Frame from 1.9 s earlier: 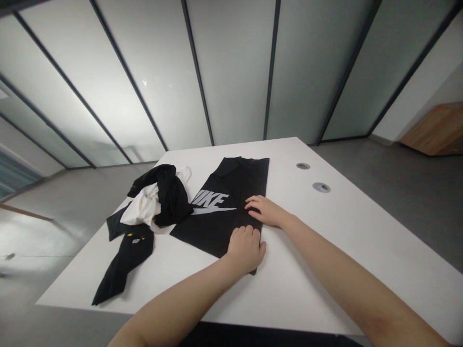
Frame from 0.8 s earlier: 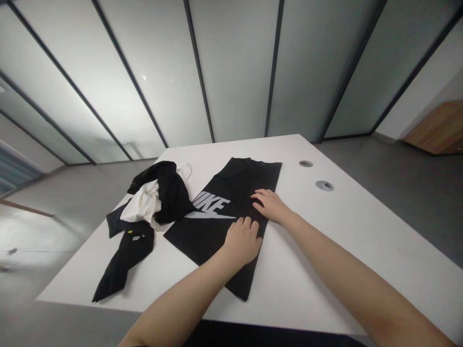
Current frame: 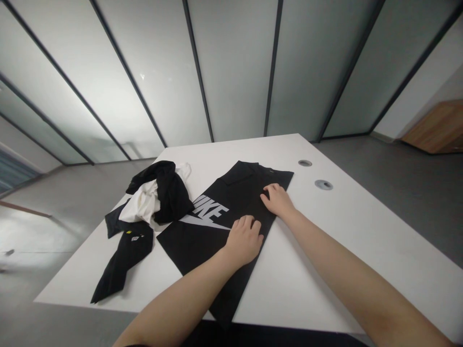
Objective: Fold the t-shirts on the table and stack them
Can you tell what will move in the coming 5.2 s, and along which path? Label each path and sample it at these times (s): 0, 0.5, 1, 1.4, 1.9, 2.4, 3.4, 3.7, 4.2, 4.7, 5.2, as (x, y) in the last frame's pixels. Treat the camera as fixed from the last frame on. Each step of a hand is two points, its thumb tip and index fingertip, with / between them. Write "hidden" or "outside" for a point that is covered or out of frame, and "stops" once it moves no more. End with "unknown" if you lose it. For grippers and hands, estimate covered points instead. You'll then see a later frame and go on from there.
black Nike t-shirt: (234, 206) (235, 206) (239, 209) (240, 210) (239, 210) (237, 207) (244, 200) (247, 200) (242, 198) (236, 195) (250, 189)
left hand: (260, 235)/(258, 228) (268, 246)/(265, 224) (274, 256)/(274, 234) (275, 256)/(275, 235) (274, 254)/(274, 233) (263, 238)/(261, 220) (261, 236)/(259, 221) (247, 220)/(244, 211) (244, 218)/(238, 205) (236, 210)/(227, 200) (240, 210)/(238, 204)
right hand: (262, 194)/(263, 190) (263, 193)/(267, 184) (280, 187)/(284, 185) (285, 185)/(291, 180) (285, 183)/(287, 178) (253, 203)/(254, 206) (269, 192)/(272, 184) (274, 189)/(272, 186) (255, 201)/(252, 203) (248, 210)/(242, 207) (267, 196)/(265, 192)

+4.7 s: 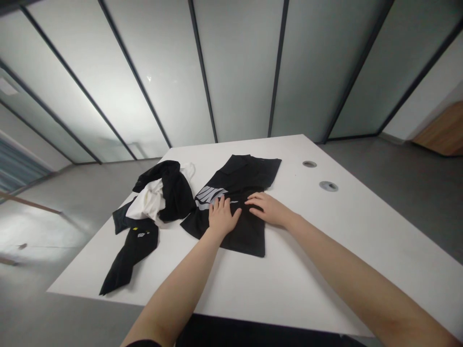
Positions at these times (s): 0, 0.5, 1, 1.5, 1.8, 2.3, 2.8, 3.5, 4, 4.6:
black Nike t-shirt: (239, 195) (252, 189) (266, 186) (269, 189) (262, 199) (268, 204) (269, 203) (268, 201) (263, 191) (260, 185)
left hand: (239, 209)/(230, 199) (243, 209)/(241, 203) (242, 212)/(240, 208) (258, 232)/(251, 228) (270, 258)/(263, 252) (238, 210)/(237, 201) (234, 211)/(232, 209) (207, 204)/(215, 199) (213, 203)/(218, 200) (230, 212)/(228, 210)
right hand: (250, 210)/(244, 206) (270, 196)/(268, 192) (279, 192)/(279, 186) (267, 201)/(266, 190) (266, 206)/(260, 200) (273, 192)/(272, 191) (268, 198)/(266, 189) (247, 232)/(246, 217) (257, 218)/(251, 205) (272, 196)/(268, 187)

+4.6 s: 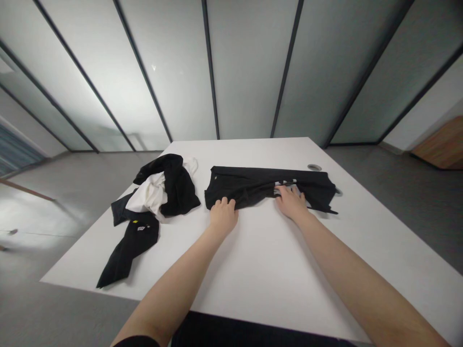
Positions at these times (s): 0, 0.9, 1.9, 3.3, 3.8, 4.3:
black Nike t-shirt: (268, 185) (269, 189) (272, 184) (277, 205) stops
left hand: (235, 211)/(233, 208) (216, 202)/(220, 200) (206, 191)/(206, 192) (209, 198)/(208, 197) (208, 198)/(210, 195) (231, 201)/(233, 198)
right hand: (278, 197)/(274, 188) (297, 212)/(285, 205) (351, 192)/(347, 191) (346, 207)/(345, 207) (344, 207)/(343, 208) (314, 202)/(310, 196)

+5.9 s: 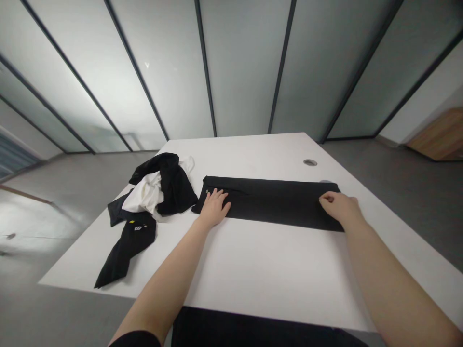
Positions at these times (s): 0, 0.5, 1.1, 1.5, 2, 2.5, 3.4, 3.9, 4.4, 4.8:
left hand: (228, 203)/(227, 194) (228, 203)/(226, 194) (216, 197)/(218, 196) (215, 196)/(217, 198) (211, 195)/(214, 193) (247, 212)/(246, 198) (216, 196)/(204, 188) (235, 204)/(231, 192) (218, 197)/(206, 189) (224, 198)/(215, 186)
right hand: (323, 199)/(321, 203) (332, 203)/(329, 201) (338, 201)/(336, 196) (338, 200)/(337, 196) (338, 197)/(340, 194) (267, 212)/(265, 198) (312, 193)/(319, 189) (274, 207)/(271, 196) (292, 197)/(295, 189) (302, 194)/(306, 188)

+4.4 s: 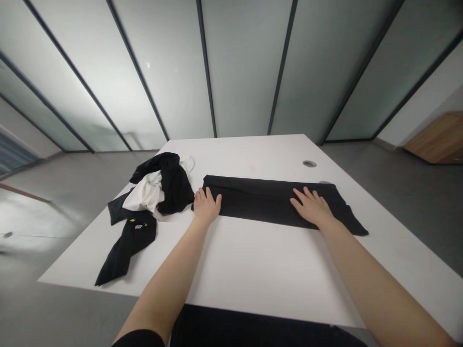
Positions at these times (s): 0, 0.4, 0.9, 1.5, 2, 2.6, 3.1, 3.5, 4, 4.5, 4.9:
black Nike t-shirt: (272, 201) (273, 203) (271, 208) (271, 214) (272, 215) (272, 215) (272, 215) (272, 214) (289, 207) (316, 209) (294, 210)
left hand: (219, 196)/(206, 188) (224, 197)/(216, 186) (245, 209)/(241, 203) (241, 205)/(235, 193) (211, 195)/(200, 188) (249, 215)/(245, 199) (242, 210)/(235, 196) (236, 205)/(229, 193) (249, 213)/(253, 209) (245, 213)/(249, 208) (255, 221)/(260, 209)
right hand: (291, 198)/(295, 190) (301, 195)/(305, 189) (268, 211)/(264, 204) (268, 204)/(267, 195) (307, 193)/(313, 189) (259, 218)/(253, 204) (261, 218)/(256, 205) (258, 226)/(249, 212) (265, 211)/(260, 200) (283, 201)/(291, 195) (271, 212)/(267, 203)

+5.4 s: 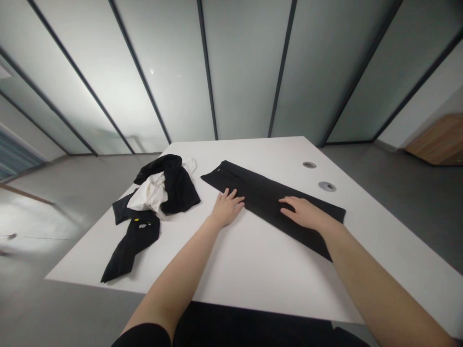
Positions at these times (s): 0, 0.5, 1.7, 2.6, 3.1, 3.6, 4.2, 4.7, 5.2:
black Nike t-shirt: (273, 204) (249, 219) (241, 195) (243, 198) (245, 209) (247, 222) (249, 241) (251, 255) (254, 269)
left hand: (242, 204)/(243, 198) (240, 201)/(234, 193) (240, 182)/(235, 179) (246, 190)/(237, 180) (249, 200)/(241, 190) (252, 204)/(245, 203) (233, 198)/(233, 201) (235, 206)/(237, 202) (235, 205)/(238, 206)
right hand: (281, 209)/(276, 202) (269, 234)/(257, 227) (256, 227)/(248, 221) (255, 222)/(249, 214) (256, 219)/(250, 212) (259, 218)/(253, 215) (258, 217)/(253, 213) (260, 214)/(254, 208) (259, 217)/(256, 218)

